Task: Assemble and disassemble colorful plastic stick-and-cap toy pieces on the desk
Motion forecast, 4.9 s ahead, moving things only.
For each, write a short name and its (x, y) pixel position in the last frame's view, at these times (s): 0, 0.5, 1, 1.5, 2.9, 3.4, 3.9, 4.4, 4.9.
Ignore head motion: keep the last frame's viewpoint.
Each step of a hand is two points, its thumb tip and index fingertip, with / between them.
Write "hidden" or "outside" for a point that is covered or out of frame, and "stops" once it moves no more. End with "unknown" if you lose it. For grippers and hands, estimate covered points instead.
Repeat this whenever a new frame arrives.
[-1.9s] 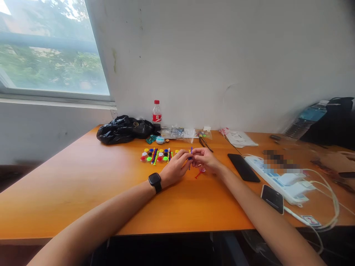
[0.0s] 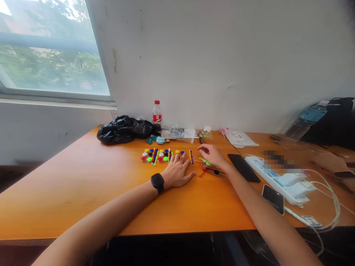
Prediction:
white plastic stick: (199, 162) (199, 162) (199, 162) (199, 162) (189, 152) (188, 153) (194, 147) (190, 153) (192, 156)
white round cap: hidden hidden (203, 161) (203, 161) (188, 156) (186, 158) (182, 157) (178, 157) (177, 156)
green plastic stick: (205, 162) (204, 161) (210, 156) (199, 150) (213, 155) (213, 155) (213, 155) (213, 155) (205, 154)
green round cap: (208, 164) (207, 162) (210, 157) (200, 152) hidden hidden hidden hidden (207, 155)
left hand: (196, 174)/(191, 164) (197, 174)/(193, 170) (196, 174)/(191, 177) (197, 175)/(198, 171) (189, 159)/(191, 156) (189, 165)/(191, 162) (182, 160)/(183, 162) (190, 169)/(185, 172) (193, 172)/(190, 175)
right hand: (199, 150)/(198, 151) (206, 165)/(208, 163) (211, 158)/(212, 158) (201, 153)/(201, 151) (188, 154)/(184, 152) (187, 160)/(187, 160) (197, 151)/(197, 151) (192, 154)/(188, 152) (209, 154)/(206, 153)

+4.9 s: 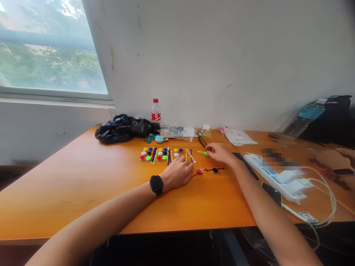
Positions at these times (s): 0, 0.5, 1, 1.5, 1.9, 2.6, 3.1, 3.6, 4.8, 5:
green plastic stick: (204, 153) (199, 147) (191, 152) (190, 153) (200, 148) (187, 152) (191, 155) stops
green round cap: (206, 154) (199, 151) (190, 158) (190, 159) hidden hidden (185, 158) stops
black plastic stick: (215, 169) (215, 169) (215, 169) (215, 169) (215, 169) (215, 169) (215, 169) (213, 151) (192, 155) (193, 158)
black round cap: (215, 170) (215, 170) (215, 170) (215, 170) (215, 170) (215, 170) (215, 170) (214, 153) (189, 158) (190, 159)
left hand: (192, 171)/(189, 174) (192, 167)/(196, 162) (191, 162)/(194, 158) (192, 161)/(195, 159) (191, 164)/(190, 164) (186, 167)/(186, 170) (190, 168)/(188, 171) (202, 185)/(204, 182) (191, 162)/(192, 161) (191, 164)/(192, 163)
right hand: (208, 152)/(205, 152) (200, 151)/(201, 150) (190, 160)/(192, 157) (190, 159)/(189, 154) (199, 151)/(196, 151) (189, 158)/(184, 155) (200, 160)/(200, 159) (206, 154)/(208, 156) (192, 160)/(192, 156) (190, 160)/(192, 158)

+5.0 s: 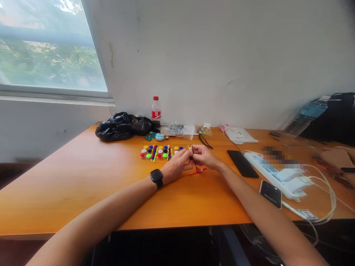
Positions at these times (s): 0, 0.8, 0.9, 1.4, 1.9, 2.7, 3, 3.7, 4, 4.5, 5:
black round cap: (191, 157) (184, 151) (186, 149) (186, 146) (184, 149) (183, 152) stops
red plastic stick: (197, 171) (197, 171) (197, 171) (197, 171) (197, 171) (197, 171) (197, 171) (203, 181) (201, 174) (189, 152) (194, 144)
red round cap: (199, 170) (199, 170) (199, 170) (199, 170) (199, 170) (199, 170) (199, 170) (200, 176) (198, 173) (188, 153) (179, 153)
left hand: (191, 162)/(192, 161) (188, 157)/(188, 155) (189, 159)/(189, 155) (188, 163)/(187, 164) (188, 164)/(188, 163) (190, 167)/(188, 166) (190, 166)/(185, 169) (198, 177)/(204, 175) (199, 175)/(201, 174) (189, 156)/(190, 154) (186, 157)/(183, 155)
right hand: (191, 158)/(193, 156) (198, 151)/(197, 148) (197, 151)/(196, 148) (189, 152)/(185, 148) (188, 157)/(183, 154) (188, 156)/(182, 155) (195, 153)/(195, 154) (189, 154)/(188, 158) (190, 151)/(189, 155) (189, 153)/(189, 151) (193, 147)/(189, 143)

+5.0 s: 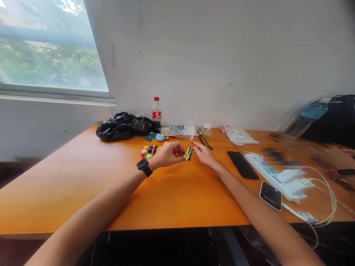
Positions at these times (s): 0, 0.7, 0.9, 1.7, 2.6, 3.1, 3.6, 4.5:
red plastic stick: (195, 145) (189, 151) (188, 151) hidden hidden hidden hidden hidden
left hand: (186, 158)/(183, 155) (180, 161)/(180, 160) (180, 161)/(179, 162) (148, 143)/(152, 139) (148, 151)/(151, 141) (148, 155)/(152, 143) (148, 155)/(151, 143) (151, 154)/(153, 145)
right hand: (193, 148)/(189, 143) (188, 154)/(183, 152) (189, 155)/(182, 154) (176, 158)/(181, 145) (175, 157)/(174, 148) (174, 159)/(172, 148) stops

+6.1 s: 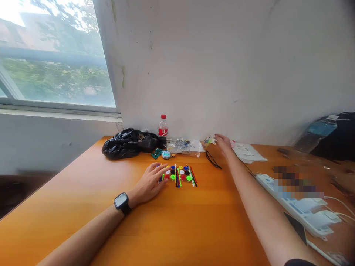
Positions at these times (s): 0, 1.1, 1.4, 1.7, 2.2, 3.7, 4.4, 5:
small clear plastic bag: (210, 141) (185, 191) (185, 187) (193, 178) (181, 146) stops
green stick-and-cap spinner: hidden (179, 190) (187, 179) (186, 194) (170, 225) hidden (182, 221) (225, 205)
yellow plastic stick: hidden hidden hidden (188, 193) (178, 202) (185, 195) (185, 196) (198, 187)
blue stick-and-cap spinner: hidden hidden (190, 195) (203, 205) (201, 208) (194, 192) (191, 198) (211, 190)
red stick-and-cap spinner: hidden hidden (193, 185) (202, 199) (199, 215) (191, 201) (192, 209) (211, 197)
white stick-and-cap spinner: hidden (180, 181) (189, 192) (197, 203) (197, 208) (197, 206) (197, 207) (212, 191)
black stick-and-cap spinner: hidden hidden (188, 191) (204, 201) (201, 210) (204, 211) (204, 216) (220, 197)
left hand: (166, 180)/(172, 168) (177, 181)/(173, 180) (187, 172)/(182, 182) (200, 161)/(190, 171) (176, 142)/(173, 136) (184, 243)/(201, 212) (183, 239)/(194, 205) (220, 210)/(224, 195)
right hand: (214, 133)/(214, 133) (201, 194)/(199, 192) (194, 202)/(195, 201) (195, 208)/(193, 197) (198, 225)/(189, 201) (188, 149)/(184, 147) (193, 196)/(186, 187) (217, 192)/(210, 180)

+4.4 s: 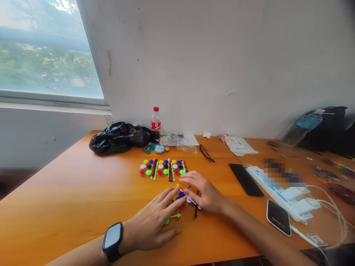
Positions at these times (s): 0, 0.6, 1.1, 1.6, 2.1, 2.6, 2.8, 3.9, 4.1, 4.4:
green stick-and-cap spinner: (172, 217) (217, 198) (218, 192) stops
yellow plastic stick: (177, 190) (192, 180) (203, 172) (210, 175) (214, 180) (207, 167) (206, 160) (200, 158) (199, 163) (199, 166)
yellow round cap: hidden hidden (201, 171) (211, 175) (214, 179) (208, 167) (205, 161) (193, 158) (192, 160) (190, 161)
blue stick-and-cap spinner: (181, 195) (203, 186) (221, 178) stops
red stick-and-cap spinner: (183, 205) (203, 193) (220, 183) stops
white stick-and-cap spinner: (190, 200) (205, 184) (214, 173) hidden hidden hidden hidden hidden hidden hidden
black stick-and-cap spinner: (196, 209) (212, 190) (223, 177) hidden hidden hidden hidden hidden hidden hidden
left hand: (175, 232)/(187, 199) (212, 201)/(217, 187) (205, 170)/(204, 161) (203, 188)/(204, 187) (209, 184)/(209, 184) (206, 170)/(204, 173) (206, 165)/(205, 163) (191, 163)/(194, 160) (190, 163)/(192, 161) (188, 163)/(190, 162)
right hand: (186, 190)/(179, 181) (210, 185)/(204, 173) (205, 161)/(201, 160) (206, 178)/(207, 175) (213, 172)/(213, 173) (208, 167)/(209, 168) (205, 158)/(206, 159) (203, 163)/(199, 160) (203, 164)/(199, 161) (216, 167)/(210, 167)

